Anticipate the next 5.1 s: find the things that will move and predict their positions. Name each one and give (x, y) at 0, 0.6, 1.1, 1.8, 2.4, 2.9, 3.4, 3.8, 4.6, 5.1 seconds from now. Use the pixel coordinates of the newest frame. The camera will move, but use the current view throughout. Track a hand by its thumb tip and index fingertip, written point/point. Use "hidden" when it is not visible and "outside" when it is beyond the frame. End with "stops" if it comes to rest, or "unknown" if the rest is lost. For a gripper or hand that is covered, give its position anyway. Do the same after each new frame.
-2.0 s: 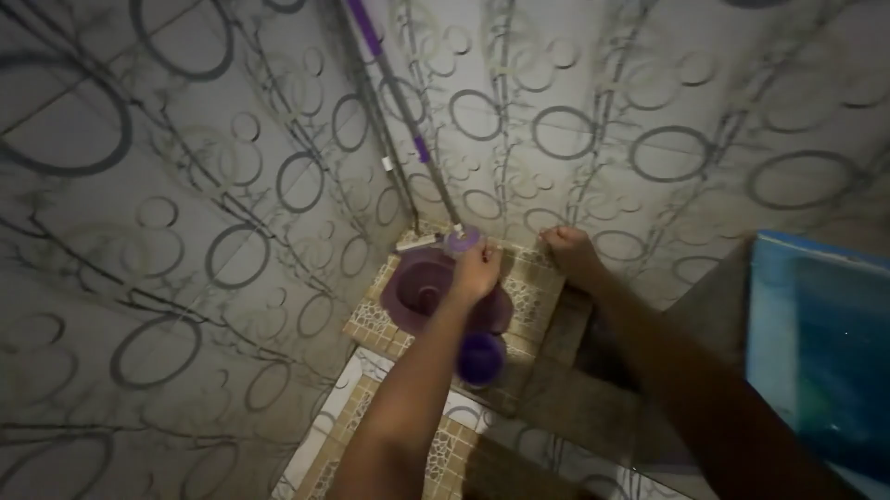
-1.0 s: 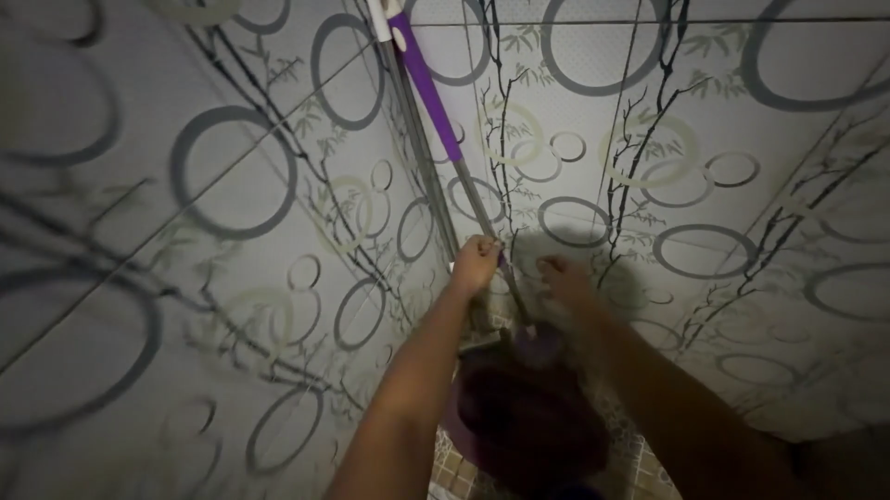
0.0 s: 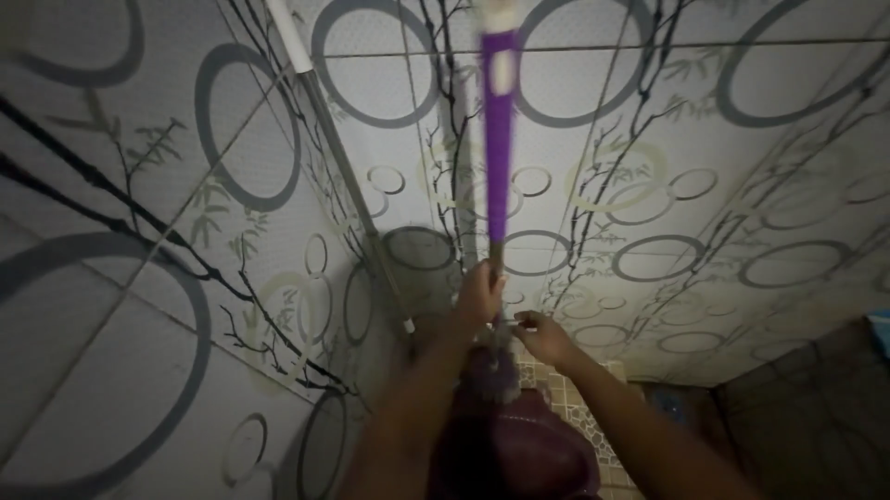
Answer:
purple spin mop with metal handle: (498, 308) (637, 392) (815, 431) outside outside outside outside outside outside outside
left hand: (503, 274)/(494, 261) (837, 389)/(790, 346) outside outside outside outside outside outside outside outside
right hand: (513, 328)/(518, 317) (602, 415)/(606, 402) (800, 493)/(791, 473) outside outside outside outside outside outside outside

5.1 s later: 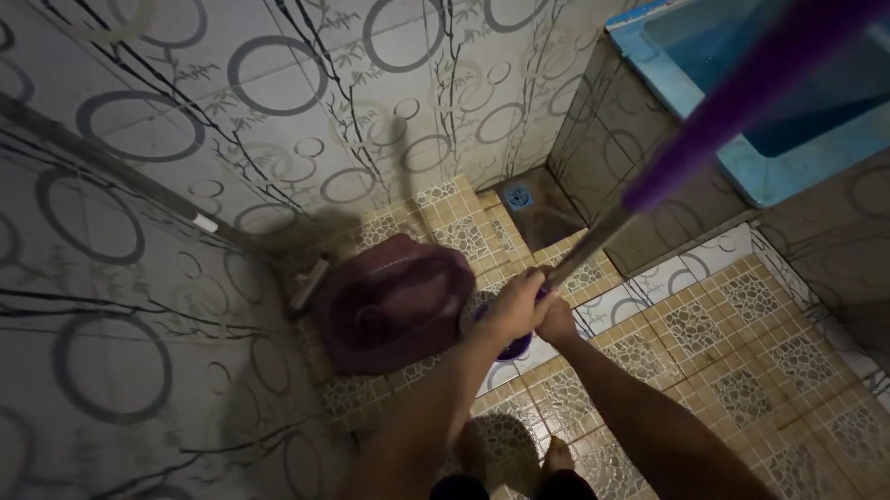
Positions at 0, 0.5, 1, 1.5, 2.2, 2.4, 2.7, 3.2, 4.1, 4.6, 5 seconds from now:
purple spin mop with metal handle: (548, 286) (553, 260) (560, 239) (543, 218) (544, 185) (535, 189) (531, 190) (540, 203) (543, 204) (561, 207) (549, 223)
left hand: (557, 291)/(545, 281) (565, 271)/(549, 255) (538, 328)/(507, 285) (530, 343)/(498, 295) (521, 304)/(502, 274) (522, 305)/(502, 274) (524, 304)/(495, 272) (522, 304)/(492, 274) (523, 317)/(486, 277) (518, 319)/(482, 277) (525, 323)/(485, 279)
right hand: (528, 305)/(528, 299) (528, 301)/(527, 284) (516, 286)/(514, 292) (502, 274)/(504, 289) (506, 267)/(507, 281) (503, 272)/(503, 281) (499, 263)/(503, 276) (505, 259)/(507, 270) (506, 265)/(510, 280) (504, 270)/(507, 282) (516, 253)/(520, 259)

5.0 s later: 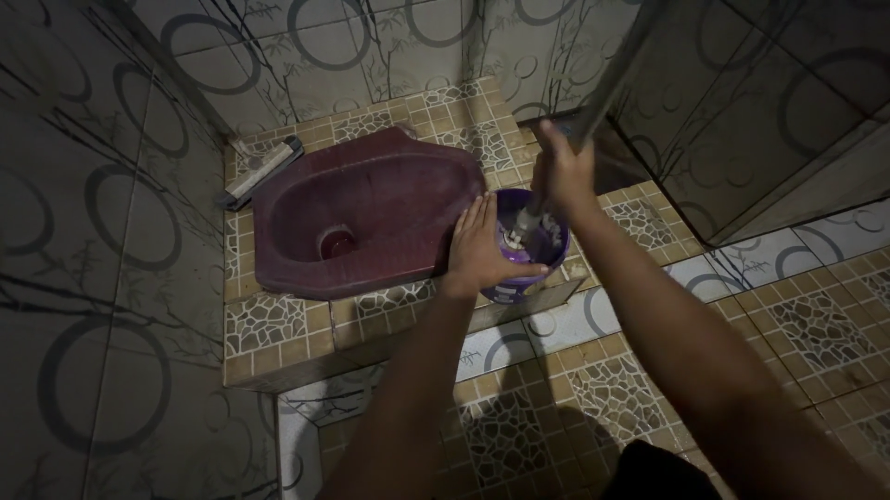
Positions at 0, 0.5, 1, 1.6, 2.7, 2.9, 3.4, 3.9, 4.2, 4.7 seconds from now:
purple spin mop with metal handle: (623, 58) (629, 44) (621, 19) (584, 23) (613, 0) outside (589, 3) (681, 22) (726, 21) (858, 22)
left hand: (542, 275)/(487, 192) (545, 272)/(491, 191) (536, 267)/(488, 192) (535, 268)/(483, 191) (534, 261)/(483, 190) (532, 260)/(476, 188) (536, 259)/(482, 187) (541, 258)/(471, 176) (548, 258)/(478, 179) (651, 215)/(587, 146)
right hand: (547, 127)/(552, 144) (547, 116)/(549, 148) (521, 163)/(524, 191) (512, 176)/(507, 172) (519, 162)/(516, 169) (514, 158)/(513, 167) (511, 122)/(523, 143) (584, 88)/(587, 107) (653, 32)/(656, 48) outside

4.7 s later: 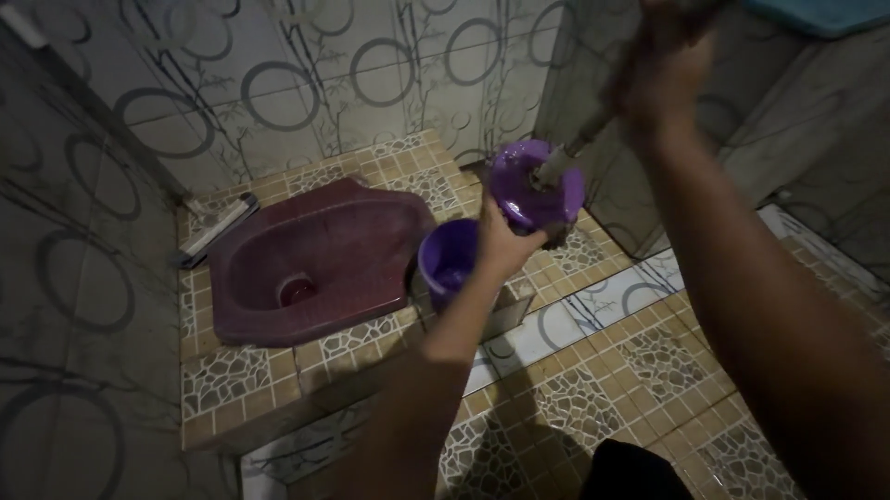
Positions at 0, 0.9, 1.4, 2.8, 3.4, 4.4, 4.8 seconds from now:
purple spin mop with metal handle: (654, 67) (658, 190) (867, 176) outside outside outside hidden
left hand: (550, 229)/(491, 175) (677, 220)/(650, 200) outside outside outside outside outside
right hand: (658, 2)/(653, 45) (612, 242)/(613, 243) (713, 252)/(719, 229) outside unknown

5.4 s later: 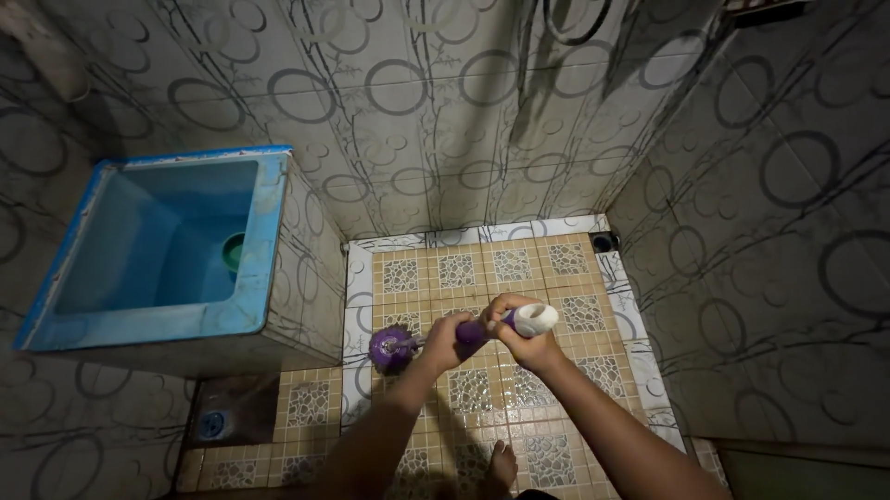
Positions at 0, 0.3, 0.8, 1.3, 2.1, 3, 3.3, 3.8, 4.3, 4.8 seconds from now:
purple spin mop with metal handle: (439, 339) (508, 334) (588, 303) (444, 324) (556, 283) (408, 248) (480, 237) (517, 208) (421, 216) (493, 220)
left hand: (486, 340)/(476, 332) (554, 327)/(545, 326) (607, 295)/(609, 286) (477, 316)/(474, 316) (581, 278)/(581, 259) (462, 254)/(460, 251) (521, 239)/(521, 235) (544, 218)/(542, 207) (467, 227)/(466, 218) (536, 226)/(532, 220)
right hand: (495, 328)/(496, 326) (565, 301)/(567, 303) (594, 265)/(600, 262) (495, 304)/(497, 303) (546, 252)/(555, 240) (478, 222)/(477, 221) (509, 191)/(511, 191) (508, 165)/(514, 155) (490, 185)/(487, 183) (532, 168)/(534, 170)

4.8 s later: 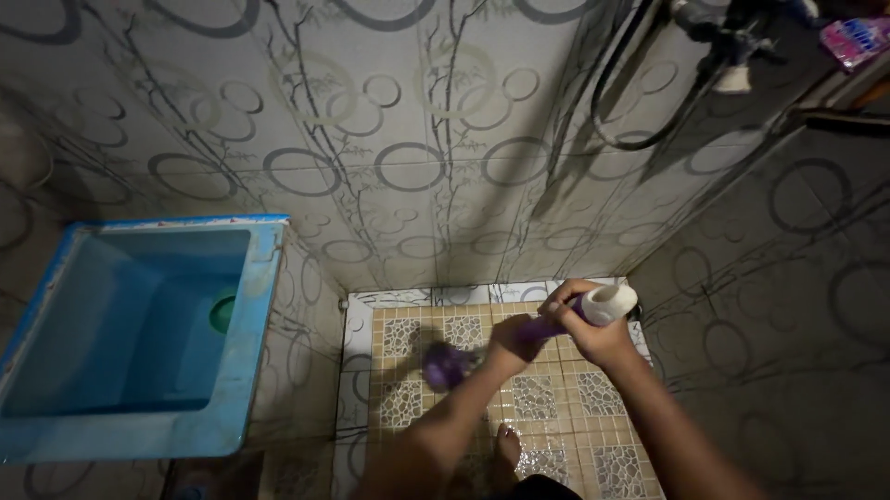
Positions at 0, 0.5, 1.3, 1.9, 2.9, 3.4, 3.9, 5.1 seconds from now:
purple spin mop with metal handle: (501, 344) (547, 338) (405, 335) (529, 297) (443, 315) (525, 291) (492, 276) (521, 292)
left hand: (544, 338)/(539, 329) (570, 330)/(570, 315) (453, 331)/(448, 326) (553, 285)/(554, 274) (493, 312)/(490, 308) (542, 289)/(545, 278) (525, 270)/(521, 269) (536, 287)/(538, 276)
right hand: (553, 308)/(556, 311) (535, 302)/(544, 300) (473, 313)/(474, 311) (515, 262)/(524, 255) (519, 285)/(521, 285) (513, 247)/(521, 243) (518, 235)/(523, 234) (502, 256)/(511, 250)

